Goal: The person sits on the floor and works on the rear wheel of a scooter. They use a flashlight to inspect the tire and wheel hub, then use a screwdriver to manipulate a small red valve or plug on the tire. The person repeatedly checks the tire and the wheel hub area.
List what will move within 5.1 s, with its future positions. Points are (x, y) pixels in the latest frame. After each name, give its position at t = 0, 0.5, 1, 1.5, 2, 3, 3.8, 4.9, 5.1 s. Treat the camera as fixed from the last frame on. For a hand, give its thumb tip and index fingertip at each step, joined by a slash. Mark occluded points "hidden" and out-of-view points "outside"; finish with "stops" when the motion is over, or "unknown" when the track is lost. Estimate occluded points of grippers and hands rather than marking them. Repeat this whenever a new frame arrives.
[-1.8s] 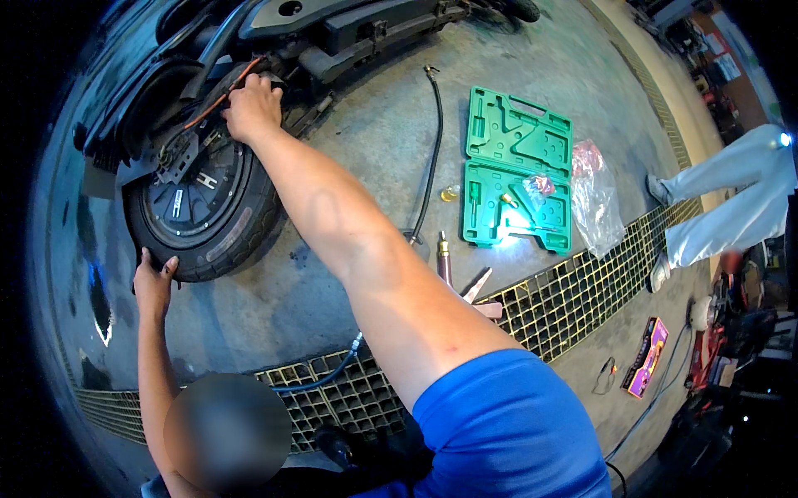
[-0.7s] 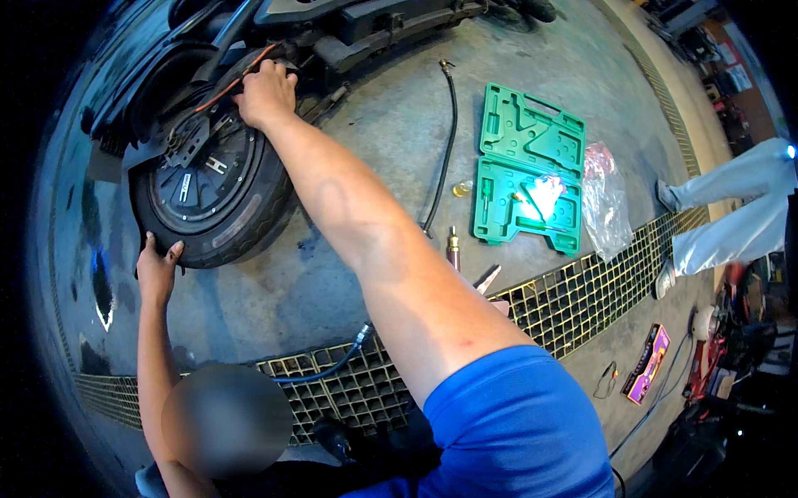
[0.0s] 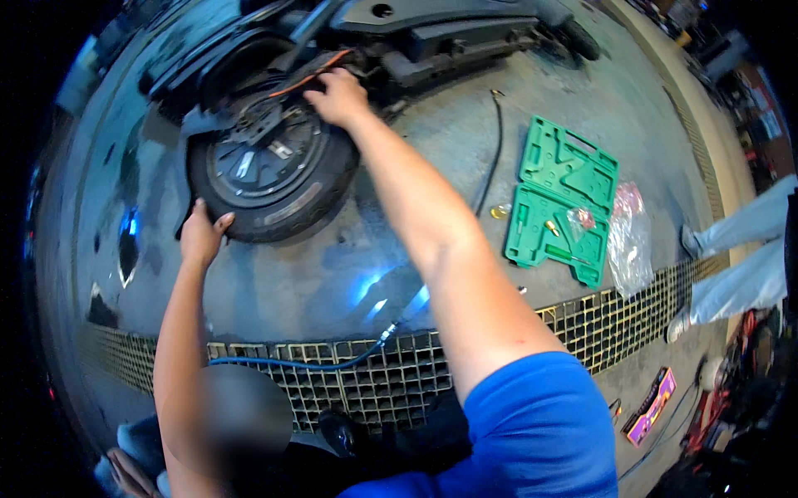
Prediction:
left hand: (231, 215)/(201, 200) (258, 231)/(241, 227) (269, 238)/(261, 218) (273, 241)/(267, 220) (282, 238)/(259, 192) (289, 238)/(268, 191) (287, 229)/(270, 188) (290, 232)/(273, 200) (291, 232)/(274, 200)
right hand: (309, 96)/(323, 78) (362, 147)/(379, 127) (338, 198)/(351, 198) (322, 188)/(324, 190) (383, 211)/(394, 198) (403, 209)/(408, 205) (402, 212)/(407, 208) (332, 265)/(335, 205) (334, 261)/(337, 201)

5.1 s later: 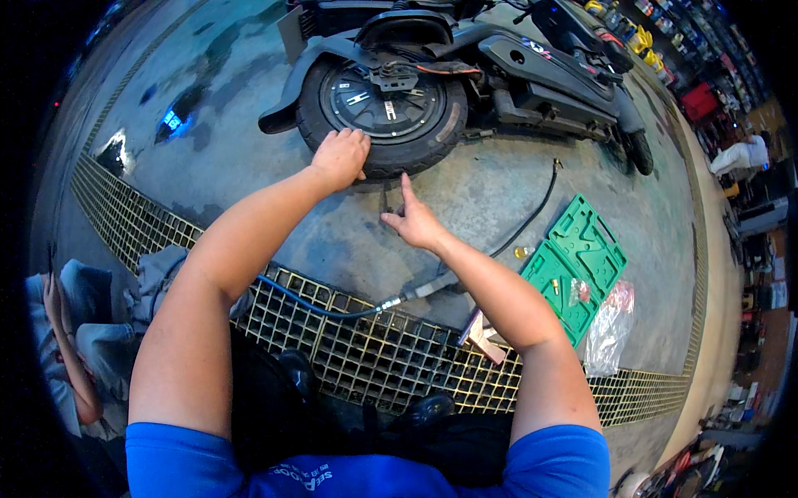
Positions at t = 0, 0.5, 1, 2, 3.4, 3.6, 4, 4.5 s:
right hand: (384, 218)/(410, 174) (380, 223)/(401, 177) (391, 229)/(405, 195) (420, 216)/(433, 196) (434, 218)/(441, 209) stops

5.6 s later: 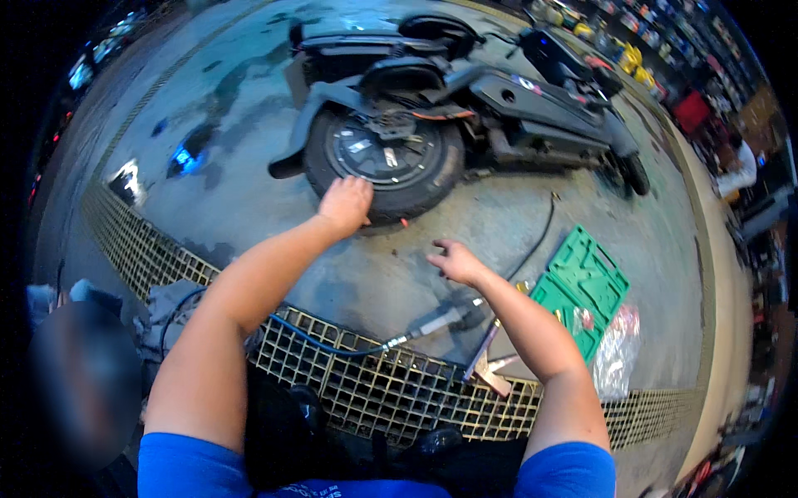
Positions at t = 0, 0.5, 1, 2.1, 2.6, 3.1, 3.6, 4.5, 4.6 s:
left hand: (367, 222)/(367, 188) (338, 210)/(319, 169) unknown
right hand: (428, 258)/(437, 243) (445, 229)/(447, 184) (407, 245)/(394, 229) (443, 226)/(432, 202) (439, 226)/(432, 208) (432, 228)/(426, 210) (430, 271)/(428, 257) stops

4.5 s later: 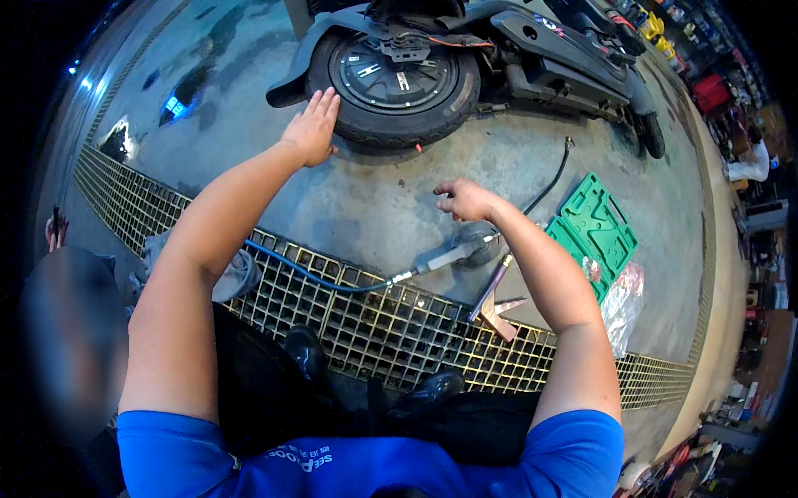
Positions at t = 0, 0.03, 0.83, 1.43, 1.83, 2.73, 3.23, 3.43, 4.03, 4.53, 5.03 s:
left hand: (331, 148)/(335, 96) (330, 149)/(335, 97) (332, 147)/(337, 96) (334, 145)/(337, 97) (330, 144)/(336, 97) (328, 148)/(333, 96) (333, 150)/(337, 97) (331, 149)/(336, 97) (328, 147)/(331, 94) (343, 162)/(367, 109) (322, 139)/(351, 94)

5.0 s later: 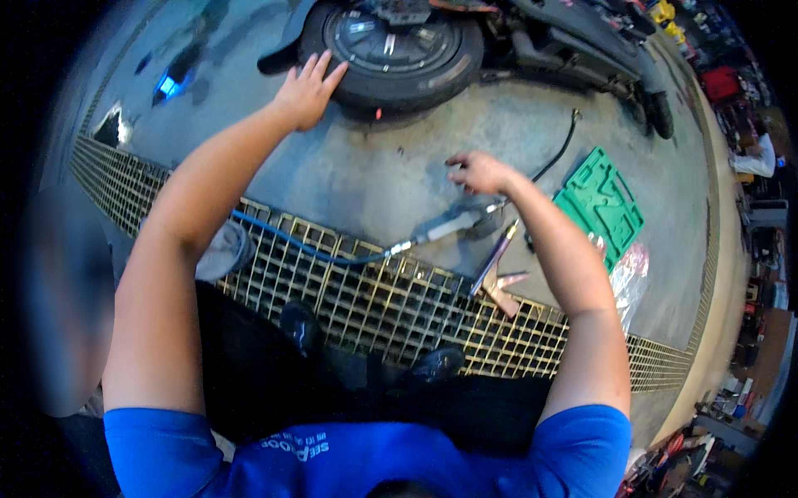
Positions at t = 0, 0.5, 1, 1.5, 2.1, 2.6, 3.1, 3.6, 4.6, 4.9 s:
left hand: (314, 108)/(343, 61) (324, 120)/(339, 66) (326, 121)/(342, 66) (329, 124)/(343, 67) (307, 117)/(329, 59) (322, 120)/(332, 63) (337, 126)/(348, 71) stops
right hand: (449, 178)/(446, 166) (446, 130)/(455, 98) (406, 49)/(406, 18) (463, 119)/(459, 77) (436, 139)/(434, 122) (414, 99)/(407, 61) (385, 82)/(381, 58) (405, 137)/(405, 121) (419, 121)/(415, 96) (438, 206)/(435, 190)

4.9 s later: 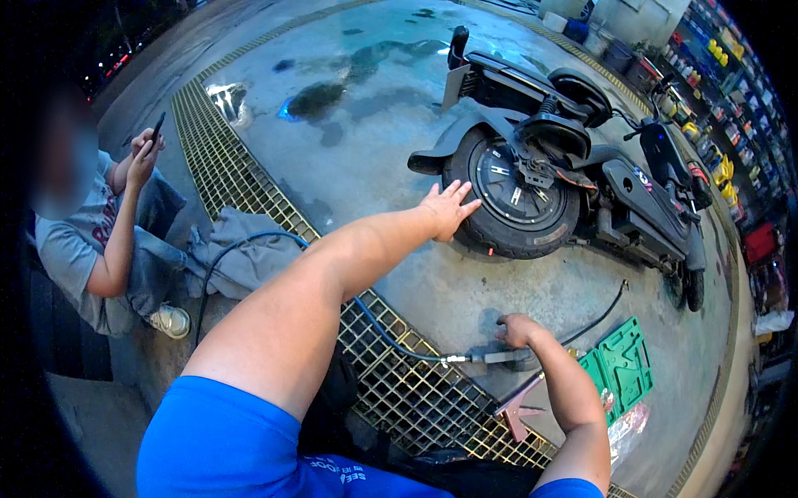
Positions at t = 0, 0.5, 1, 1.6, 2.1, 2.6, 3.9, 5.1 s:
grey cloth rag: (242, 254) (242, 254) (242, 254) (242, 254) (242, 254) (242, 254) (276, 268) (270, 311)
right hand: (497, 336)/(497, 322) (494, 324)/(495, 312) (487, 294)/(498, 254) (488, 320)/(494, 305) (491, 317)/(498, 305) (493, 317)/(500, 307) (559, 354)/(566, 346) (505, 352)/(512, 355)

